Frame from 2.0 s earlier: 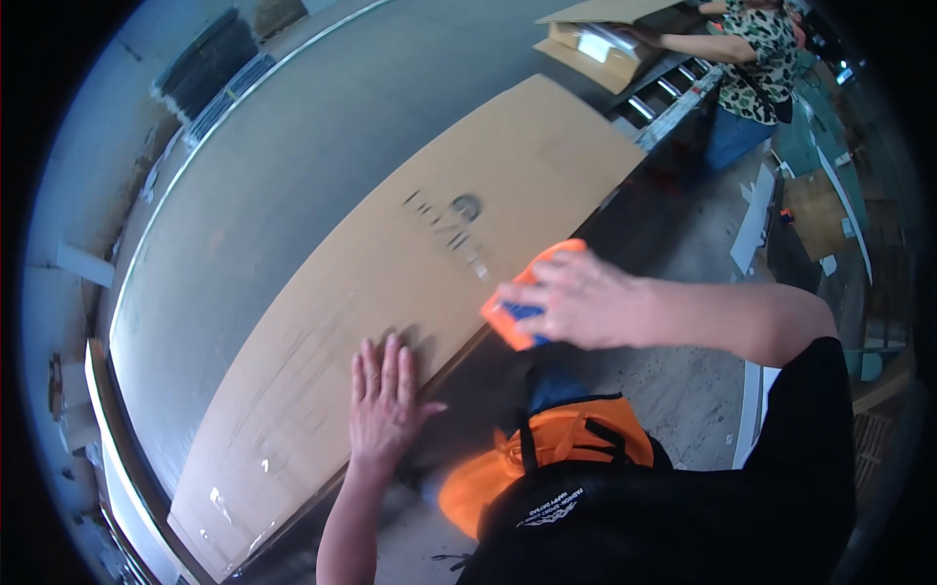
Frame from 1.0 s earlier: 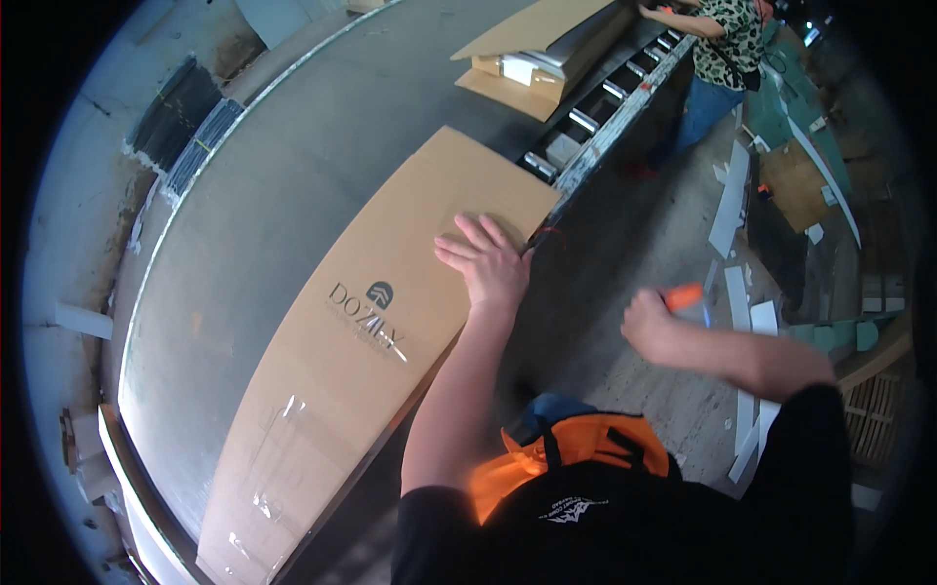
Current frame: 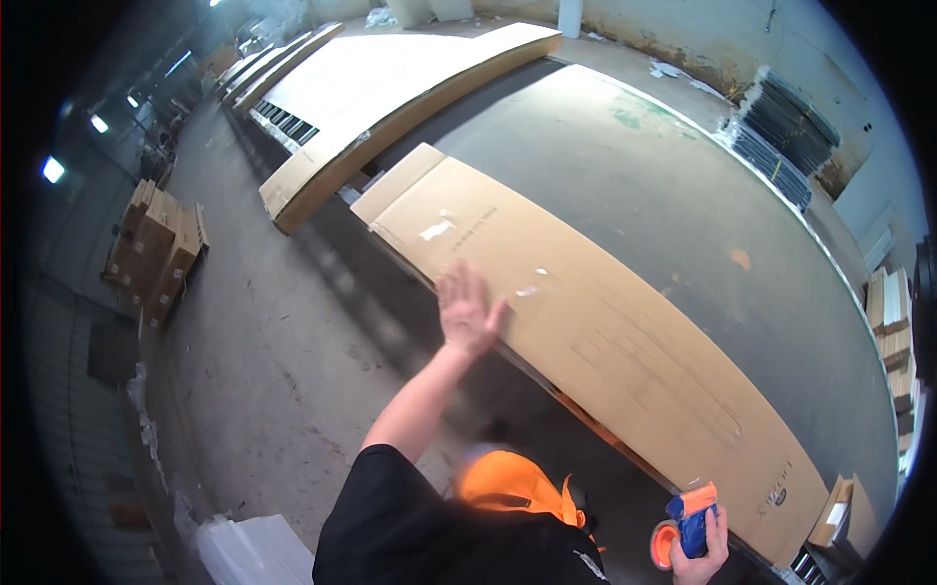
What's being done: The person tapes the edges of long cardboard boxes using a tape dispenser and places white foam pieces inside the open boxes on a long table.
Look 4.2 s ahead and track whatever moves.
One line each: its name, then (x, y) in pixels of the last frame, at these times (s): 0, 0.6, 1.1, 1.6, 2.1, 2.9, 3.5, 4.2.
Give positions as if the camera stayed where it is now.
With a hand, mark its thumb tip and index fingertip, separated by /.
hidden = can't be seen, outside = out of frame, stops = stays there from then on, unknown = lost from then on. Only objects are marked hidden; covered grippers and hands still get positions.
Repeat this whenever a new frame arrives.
orange and blue tape dispenser: (685, 526) (571, 439) (631, 517) outside (591, 536) stops
long Dozily cardboard box: (615, 336) (564, 301) (714, 299) (733, 348) (746, 372) (654, 403) (649, 387) (696, 317)
left hand: (506, 306)/(475, 270) (470, 298)/(432, 296) (634, 137)/(640, 154) (721, 448)/(739, 405) (658, 476)/(678, 445) (499, 483)/(550, 463) (487, 448)/(528, 445) (575, 504)/(625, 489)
right hand: (678, 538)/(712, 509) (610, 497)/(633, 462) (576, 527)/(618, 529) outside (750, 437)/(748, 444) (526, 501)/(603, 507) (565, 494)/(567, 476) (699, 499)/(704, 502)

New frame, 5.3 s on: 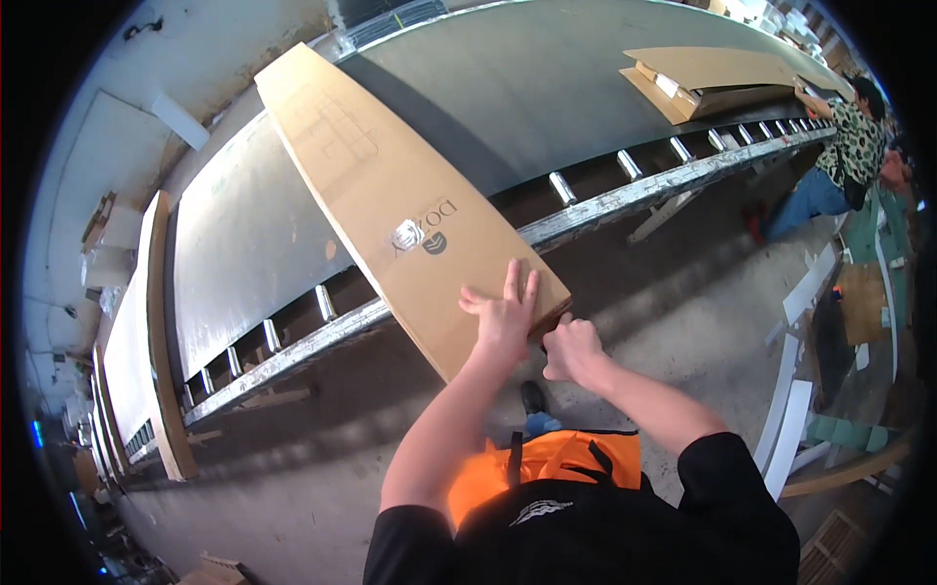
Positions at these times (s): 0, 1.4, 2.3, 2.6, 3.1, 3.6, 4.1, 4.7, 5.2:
orange and blue tape dispenser: (550, 336) (575, 362) (453, 405) (402, 424) (349, 401) (344, 389) (464, 407) (448, 392) (425, 446)
long Dozily cardboard box: (395, 212) (364, 229) (364, 231) (367, 248) (375, 280) (373, 287) (358, 311) (347, 279) (292, 258)
left hand: (516, 351)/(529, 274) (443, 402)/(434, 357) (502, 342)/(512, 334) (511, 328)/(513, 327) (496, 331)/(506, 325) (496, 316)/(516, 298) (449, 351)/(455, 341) (395, 394)/(404, 358) (438, 378)/(433, 374)
right hand: (560, 362)/(561, 345) (587, 371)/(579, 335) (467, 419)/(481, 379) (401, 452)/(427, 418) (353, 438)/(367, 408) (351, 433)/(372, 409) (484, 433)/(491, 401) (482, 389)/(451, 370) (430, 459)/(418, 442)

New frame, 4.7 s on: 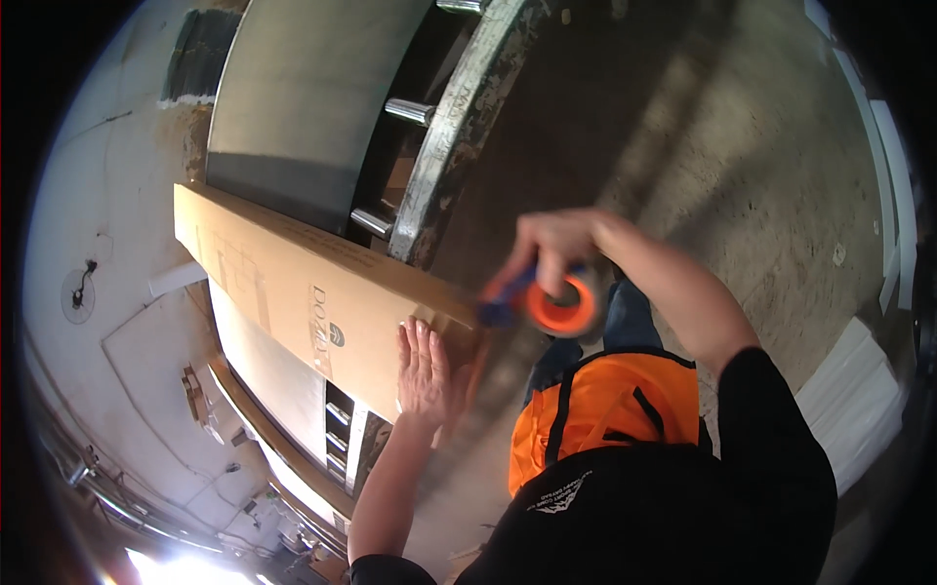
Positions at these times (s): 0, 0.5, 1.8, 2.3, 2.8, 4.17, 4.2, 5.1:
orange and blue tape dispenser: (545, 300) (565, 362) (350, 217) (338, 254) (338, 254) (338, 254) (338, 254) (344, 261)
long Dozily cardboard box: (315, 300) (271, 320) (298, 247) (293, 260) (322, 361) (325, 385) (327, 382) (280, 373)
left hand: (464, 367)/(434, 331) (492, 324)/(486, 321) (284, 310)/(275, 311) (282, 315)/(276, 318) (383, 404)/(358, 403) (461, 461)/(417, 454) (463, 462)/(418, 452) (446, 405)/(390, 394)
right hand: (557, 298)/(508, 297) (552, 408)/(530, 393) (265, 255)/(263, 226) (291, 157)/(328, 130) (388, 295)/(416, 266) (490, 375)/(468, 378) (493, 375)/(472, 377) (284, 359)/(288, 320)

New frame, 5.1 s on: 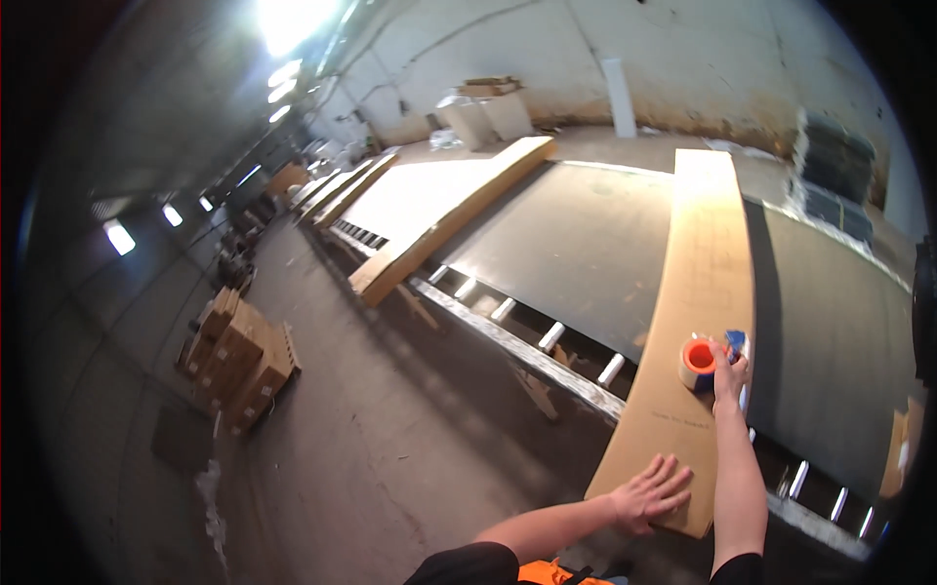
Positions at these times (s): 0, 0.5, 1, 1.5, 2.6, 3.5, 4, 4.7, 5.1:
orange and blue tape dispenser: (709, 360) (776, 439) (701, 559) hidden (596, 543) (552, 551) (560, 494) (525, 392) (509, 414)
long Dozily cardboard box: (700, 336) (708, 331) (702, 323) (696, 324) (685, 330) (634, 335) (640, 332) (649, 328) (641, 319)
left hand: (649, 526)/(688, 489) (659, 527)/(697, 477) (653, 520)/(692, 465) (605, 497)/(644, 450) (574, 494)/(620, 447) (547, 465)/(584, 413) (627, 501)/(632, 499) (640, 491)/(646, 488) (639, 477)/(645, 475)
right hand: (713, 347)/(735, 353) (754, 440)/(769, 407) (647, 570)/(669, 549) (611, 581)/(625, 566) (565, 531)/(584, 517) (574, 566)/(595, 534) (557, 507)/(592, 500) (499, 420)/(527, 424) (483, 443)/(518, 447)

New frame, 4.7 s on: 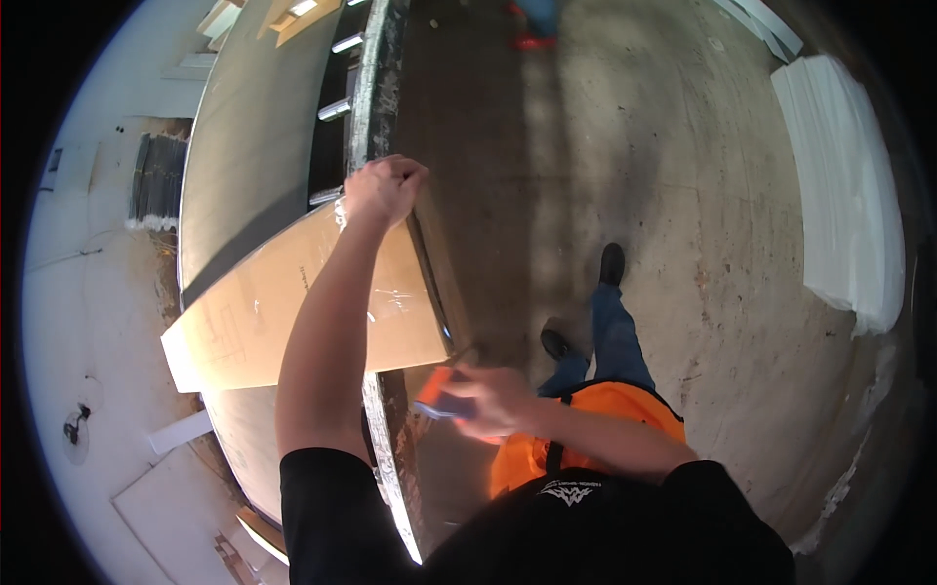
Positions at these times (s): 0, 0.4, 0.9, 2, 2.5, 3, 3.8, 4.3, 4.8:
orange and blue tape dispenser: (457, 404) (498, 398) (562, 372) (577, 376) (575, 363) (544, 541) outside outside outside
long Dozily cardboard box: (300, 307) (299, 322) (301, 361) (287, 348) (275, 397) stops
left hand: (422, 172)/(420, 172) (411, 189)/(409, 187) (441, 268)/(438, 233) (454, 252)/(461, 279) (520, 517)/(506, 523) (725, 467)/(728, 462) (647, 570)/(649, 564) outside outside
right hand: (471, 414)/(453, 375) (515, 411)/(488, 366) (576, 371)/(539, 345) (581, 382)/(547, 382) (606, 362)/(560, 356) (549, 546)/(510, 535) outside outside outside

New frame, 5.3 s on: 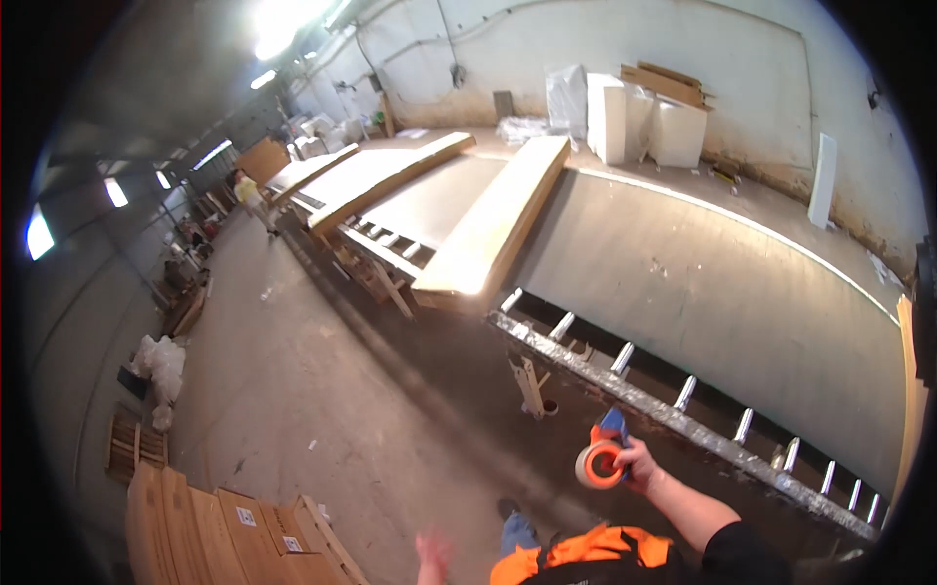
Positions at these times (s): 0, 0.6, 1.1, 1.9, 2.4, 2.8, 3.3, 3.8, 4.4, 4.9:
orange and blue tape dispenser: (603, 452) (544, 366) (469, 307) (355, 274) (507, 247) (598, 182) (601, 200) (528, 289) (508, 283) (419, 247)
long Dozily cardboard box: (501, 219) (501, 219) (491, 221) (450, 220) (487, 212) (498, 219) (485, 231) (438, 255) (435, 262) (423, 261)
left hand: (429, 527)/(419, 530) (419, 289)/(398, 286) (441, 276)/(431, 281) (320, 277)/(313, 269) (458, 236)/(462, 207) (459, 239)/(465, 216) (447, 243)/(454, 222) (391, 260)/(402, 252) (396, 277)/(417, 253) (409, 278)/(425, 254)
right hand: (619, 465)/(603, 443) (546, 371)/(550, 357) (468, 313)/(482, 299) (354, 278)/(361, 264) (503, 250)/(517, 241) (599, 182)/(601, 184) (600, 201)/(604, 207) (521, 289)/(532, 292) (500, 287)/(512, 287) (417, 249)/(432, 238)

